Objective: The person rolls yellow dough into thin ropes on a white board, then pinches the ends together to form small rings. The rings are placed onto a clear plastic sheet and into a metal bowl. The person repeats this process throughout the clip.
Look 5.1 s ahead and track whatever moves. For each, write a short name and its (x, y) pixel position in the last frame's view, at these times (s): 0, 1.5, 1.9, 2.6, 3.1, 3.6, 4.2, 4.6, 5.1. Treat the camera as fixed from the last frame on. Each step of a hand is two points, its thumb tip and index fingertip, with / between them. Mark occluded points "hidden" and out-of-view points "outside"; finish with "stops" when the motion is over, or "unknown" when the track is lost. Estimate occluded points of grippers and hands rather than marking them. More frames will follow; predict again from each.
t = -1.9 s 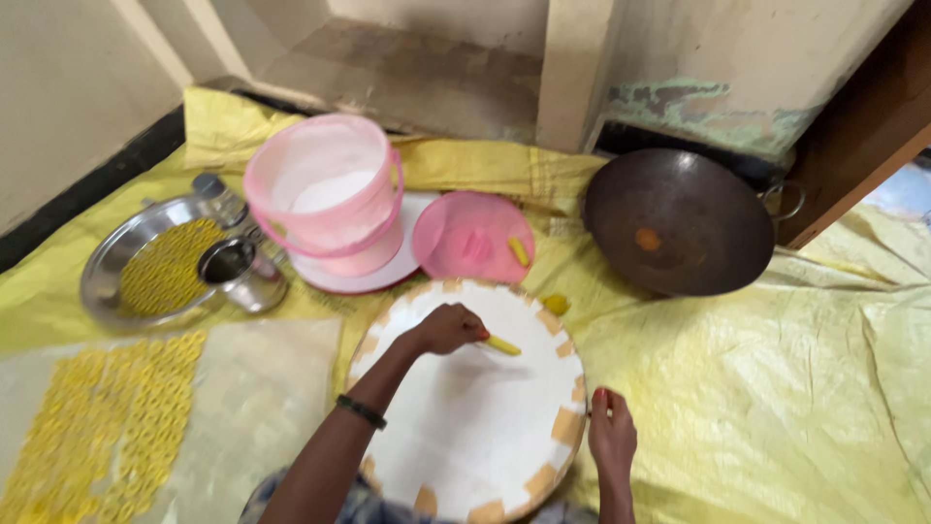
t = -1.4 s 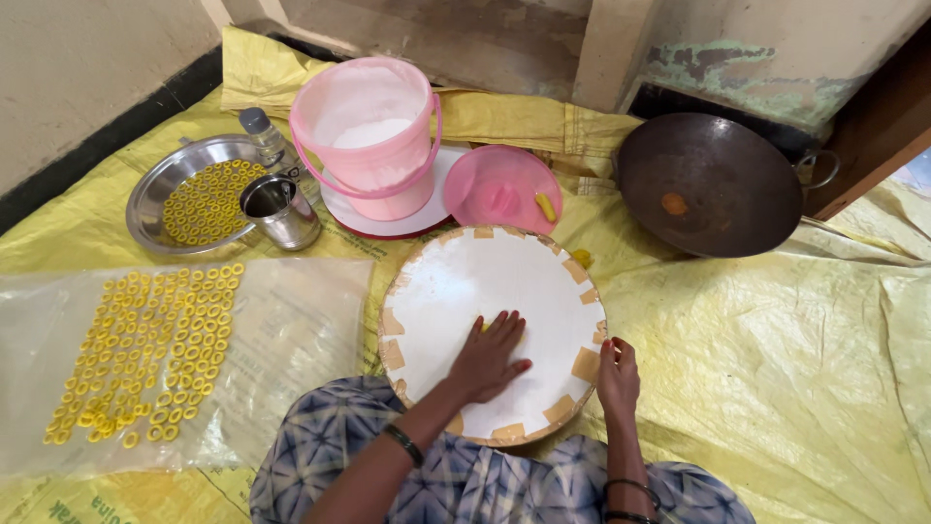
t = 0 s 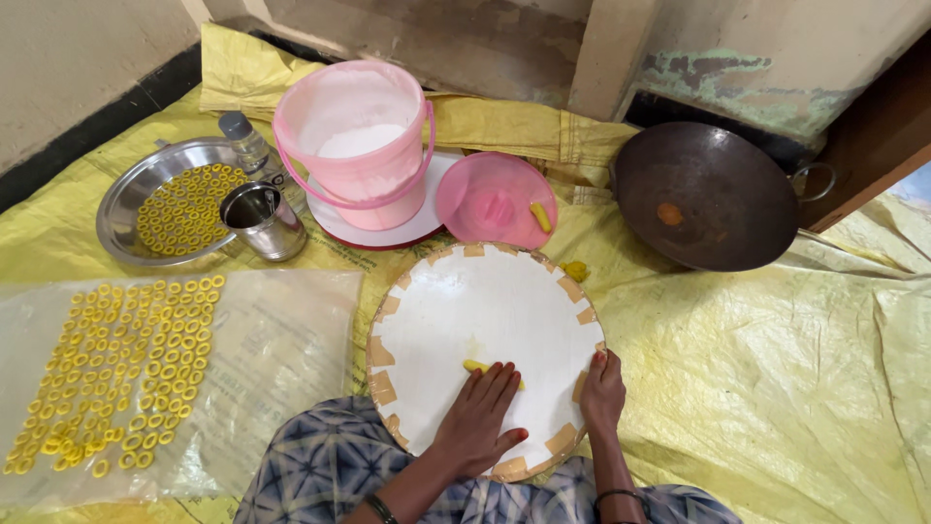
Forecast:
yellow dough rope: (493, 374) (483, 378) (497, 318) (494, 349) (496, 345) (520, 292) (505, 357) (510, 304) (507, 315)
left hand: (525, 432)/(513, 374) (507, 432)/(487, 376) (568, 318)/(550, 273) (564, 379)/(542, 326) (568, 364)/(553, 315) (549, 269)/(527, 229) (518, 391)/(501, 341) (537, 281)/(512, 242) (536, 316)/(516, 270)

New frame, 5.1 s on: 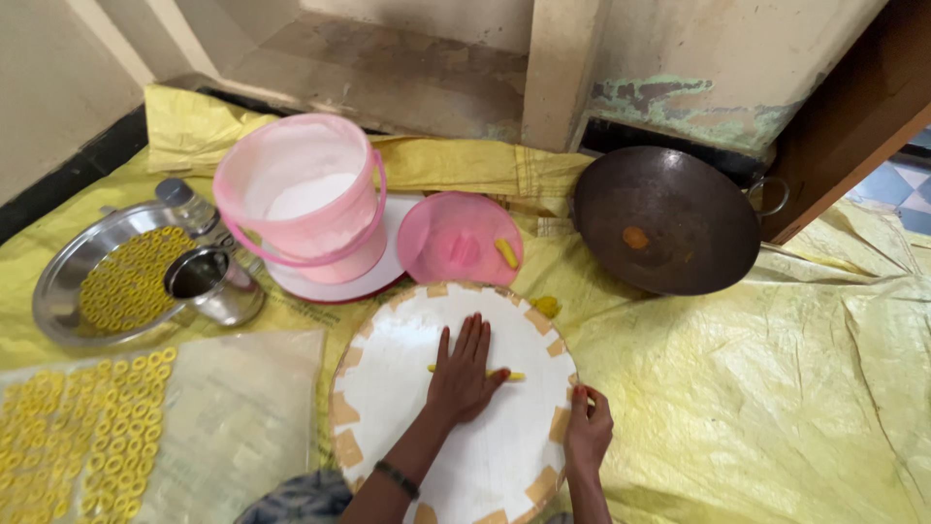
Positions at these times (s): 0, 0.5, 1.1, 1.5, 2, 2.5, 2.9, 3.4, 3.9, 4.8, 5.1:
yellow dough rope: (476, 373) (469, 433) (485, 361) (472, 425) (486, 361) (467, 423) (483, 358) (468, 424) (481, 368) (482, 396) (490, 364)
left hand: (507, 372)/(483, 322) (516, 474)/(493, 411) (548, 344)/(531, 297) (531, 482)/(522, 421) (532, 331)/(508, 291) (470, 465)/(457, 403) (496, 324)/(470, 284) (470, 464)/(447, 404) (525, 337)/(495, 296) (557, 409)/(534, 355) (563, 338)/(534, 294)

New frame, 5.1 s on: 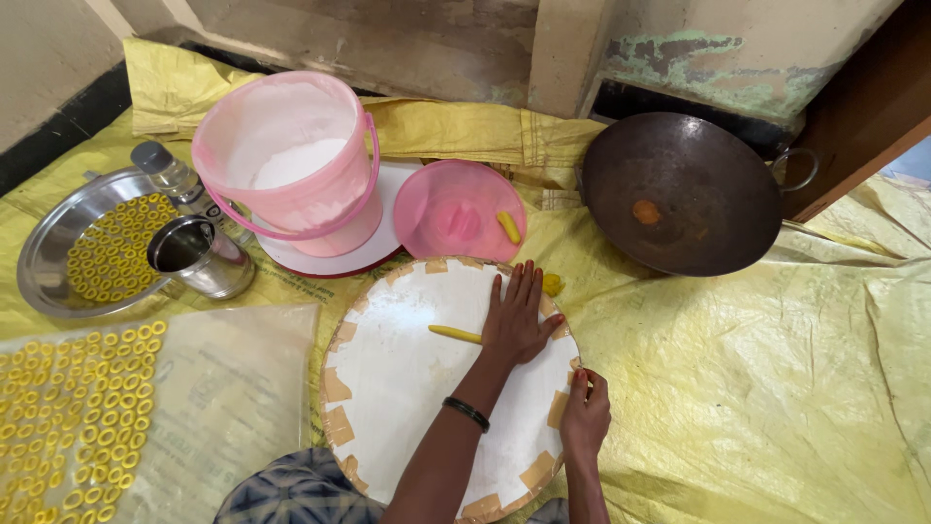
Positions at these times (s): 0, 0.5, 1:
yellow dough rope: (486, 339) (479, 402) (483, 354)
left hand: (563, 315)/(535, 268) (548, 440)/(536, 389) (496, 307)/(467, 267)

